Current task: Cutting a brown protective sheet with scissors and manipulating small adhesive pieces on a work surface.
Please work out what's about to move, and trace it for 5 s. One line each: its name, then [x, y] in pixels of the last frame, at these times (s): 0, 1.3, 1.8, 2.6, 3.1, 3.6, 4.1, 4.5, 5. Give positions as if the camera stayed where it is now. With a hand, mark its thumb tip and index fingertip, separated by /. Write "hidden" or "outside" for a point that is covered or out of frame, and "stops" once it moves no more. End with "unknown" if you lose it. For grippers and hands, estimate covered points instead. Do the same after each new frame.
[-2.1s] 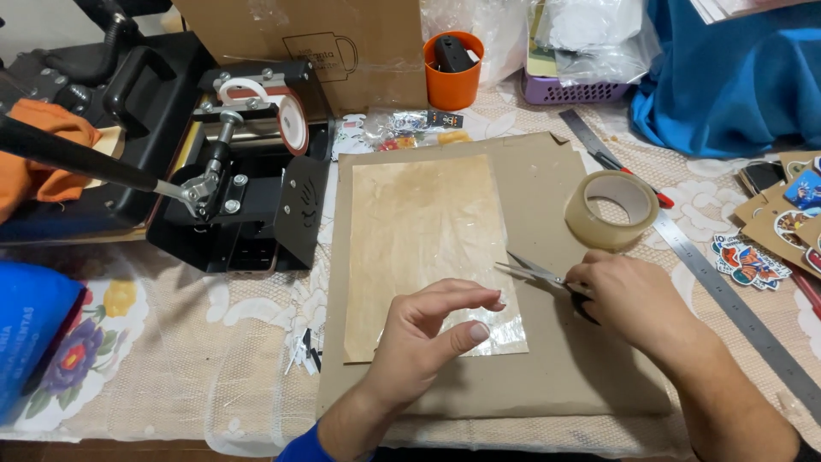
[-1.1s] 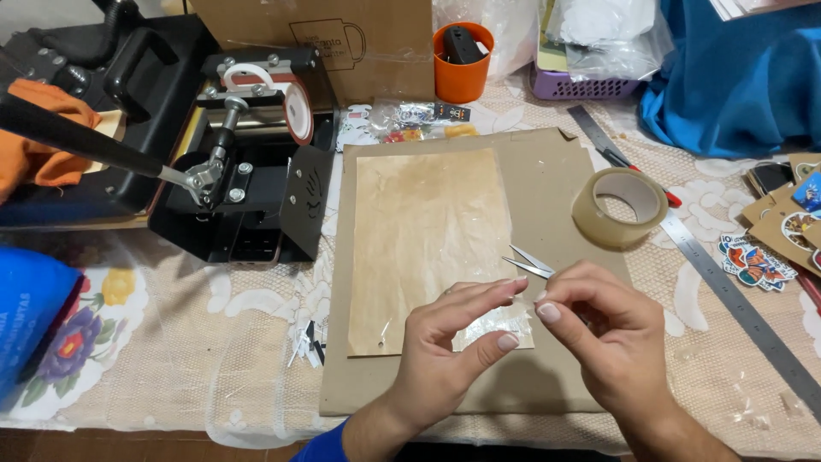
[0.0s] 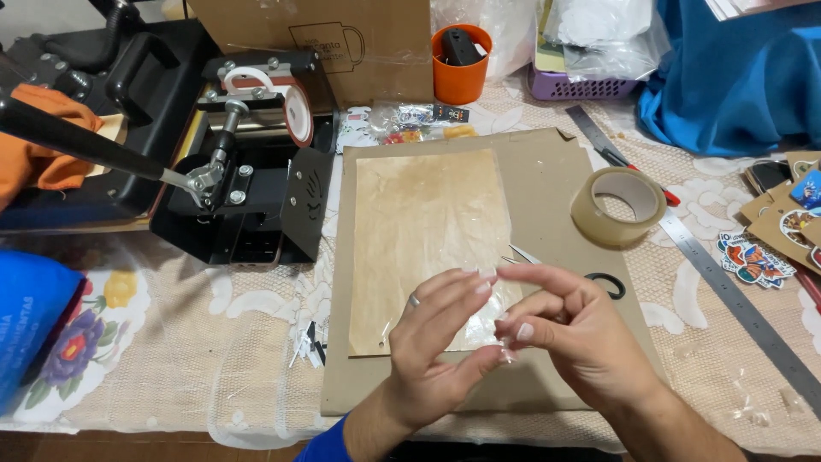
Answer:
black-handled scissors: [580, 277] [580, 277] [580, 277] [580, 277] [579, 285] [596, 282] [555, 232] [560, 216] [560, 212]
glossy brown paper sheet: [432, 246] [432, 246] [432, 246] [446, 235] [453, 236] [407, 181] [425, 188] [423, 180] [421, 180]
left hand: [507, 347]/[488, 293] [516, 450]/[486, 303] [595, 449]/[634, 414] [352, 239]/[362, 245] [405, 252]/[405, 234] [365, 230]/[362, 213] [365, 246]/[366, 223] [367, 264]/[361, 241] [363, 267]/[357, 245]
right hand: [513, 330]/[501, 283] [556, 379]/[452, 332] [600, 306]/[576, 319] [525, 330]/[523, 300] [604, 321]/[589, 290] [605, 318]/[601, 286] [533, 291]/[531, 277] [542, 288]/[557, 286] [539, 290]/[551, 278]

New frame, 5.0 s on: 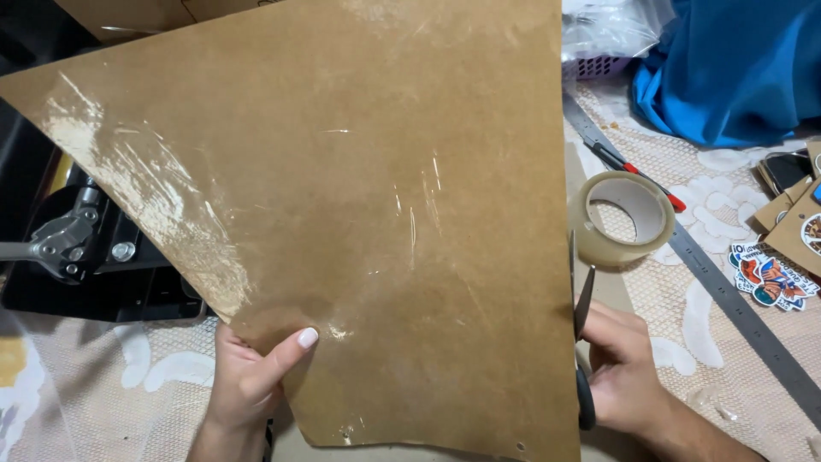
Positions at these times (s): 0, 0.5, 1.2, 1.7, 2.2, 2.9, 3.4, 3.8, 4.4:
glossy brown paper sheet: [372, 218] [351, 218] [360, 221] [359, 222] [363, 219] [362, 221] [375, 226] [377, 230] [386, 234]
left hand: [306, 334]/[297, 302] [294, 333]/[293, 318] [297, 336]/[291, 306] [298, 336]/[295, 314] [298, 339]/[298, 318] [302, 337]/[300, 314] [309, 338]/[299, 295] stops
right hand: [533, 364]/[546, 339] [533, 368]/[538, 344] [529, 375]/[547, 359] [523, 375]/[547, 362] [527, 373]/[542, 357] [528, 366]/[548, 359] [529, 373]/[547, 359] [529, 371]/[545, 355] [544, 350]/[556, 345]

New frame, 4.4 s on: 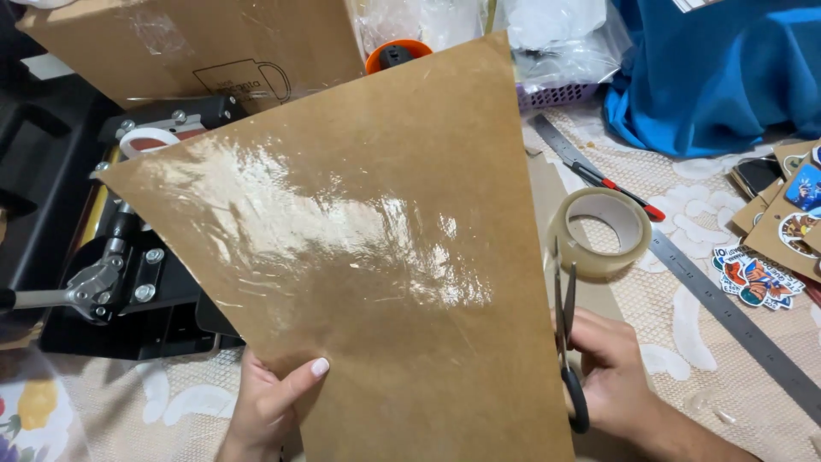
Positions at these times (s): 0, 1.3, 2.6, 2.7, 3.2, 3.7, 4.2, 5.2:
black-handled scissors: [566, 346] [566, 342] [565, 339] [564, 339] [567, 344] [611, 310] [573, 332] [585, 328]
glossy brown paper sheet: [378, 259] [389, 271] [389, 271] [388, 271] [389, 272] [404, 284] [407, 280] [415, 291]
left hand: [320, 363]/[308, 320] [333, 364]/[322, 329] [334, 366]/[328, 342] [332, 367]/[324, 337] [334, 364]/[329, 328] [336, 367]/[322, 322] [339, 366]/[318, 320] [345, 373]/[338, 340]
right hand: [532, 358]/[545, 353] [516, 373]/[537, 354] [521, 361]/[550, 360] [521, 357]/[551, 361] [521, 367]/[547, 359] [567, 325]/[582, 326] [526, 349]/[548, 341] [530, 357]/[558, 345]

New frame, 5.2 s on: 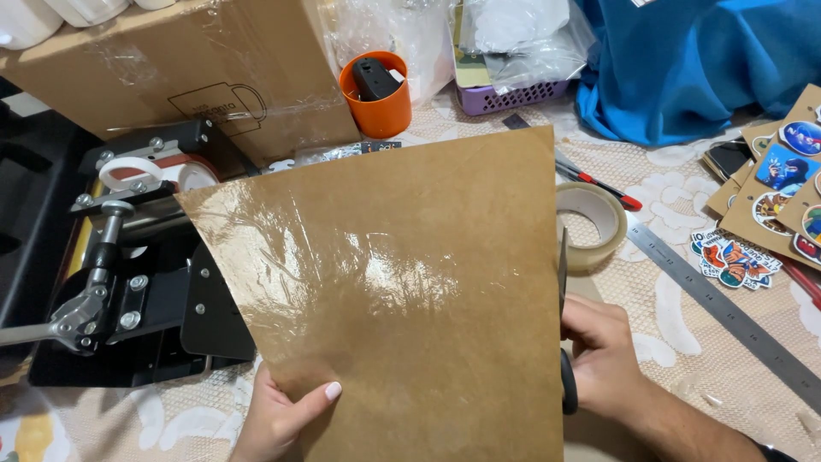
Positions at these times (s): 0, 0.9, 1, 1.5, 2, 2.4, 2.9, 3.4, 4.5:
black-handled scissors: [563, 323] [562, 316] [561, 313] [574, 306] [605, 281] [600, 302] [583, 311] [600, 309] [587, 297]
glossy brown paper sheet: [400, 298] [402, 299] [402, 297] [405, 309] [407, 305] [412, 305] [416, 313] [402, 300] [419, 315]
right hand: [510, 357]/[539, 342] [512, 345]/[543, 344] [513, 342]/[546, 344] [521, 334]/[550, 331] [567, 296]/[578, 298] [585, 349]/[554, 330] [544, 356]/[550, 315] [569, 357]/[570, 329] [530, 329]/[549, 323]

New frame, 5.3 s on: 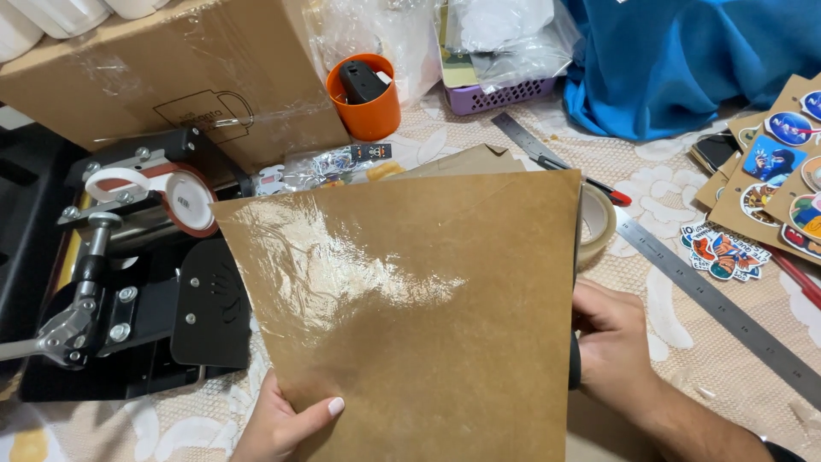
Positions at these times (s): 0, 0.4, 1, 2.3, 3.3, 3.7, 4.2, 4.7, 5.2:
black-handled scissors: [576, 293] [583, 290] [585, 286] [515, 403] [541, 385] [521, 396] [512, 381] [501, 380] [508, 350]
glossy brown paper sheet: [410, 317] [414, 321] [415, 322] [401, 334] stops
thin clear tape trimming: hidden hidden hidden hidden [443, 334] [402, 295] [477, 355] [461, 350] [370, 286]
left hand: [338, 400]/[336, 357] [338, 401]/[336, 356] [340, 403]/[343, 359] [427, 405]/[405, 306] [433, 338]/[434, 336] [405, 351]/[401, 273] [482, 381]/[468, 349] [459, 351]/[457, 345] [365, 298]/[371, 273]
right hand: [526, 323]/[541, 320] [528, 323]/[544, 313] [531, 314]/[549, 312] outside/[511, 431] [622, 375]/[569, 439] [606, 437]/[507, 447] outside/[469, 390] [495, 450]/[455, 366] [473, 364]/[501, 317]

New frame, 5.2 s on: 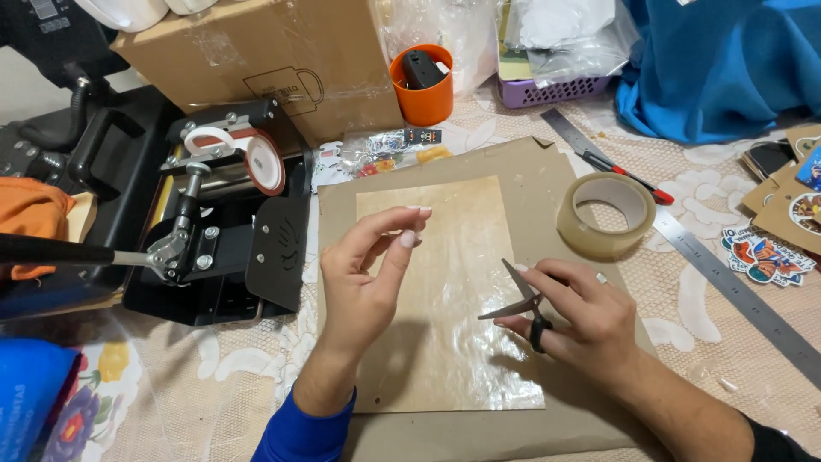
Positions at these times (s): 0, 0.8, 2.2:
black-handled scissors: [531, 307] [543, 337] [527, 336]
thin clear tape trimming: [418, 225] [468, 283] [477, 270]
left hand: [412, 235]/[419, 214] [475, 305]/[464, 283] [478, 288]/[481, 257]
right hand: [497, 317]/[528, 275] [549, 399]/[503, 339] [566, 396]/[487, 341]

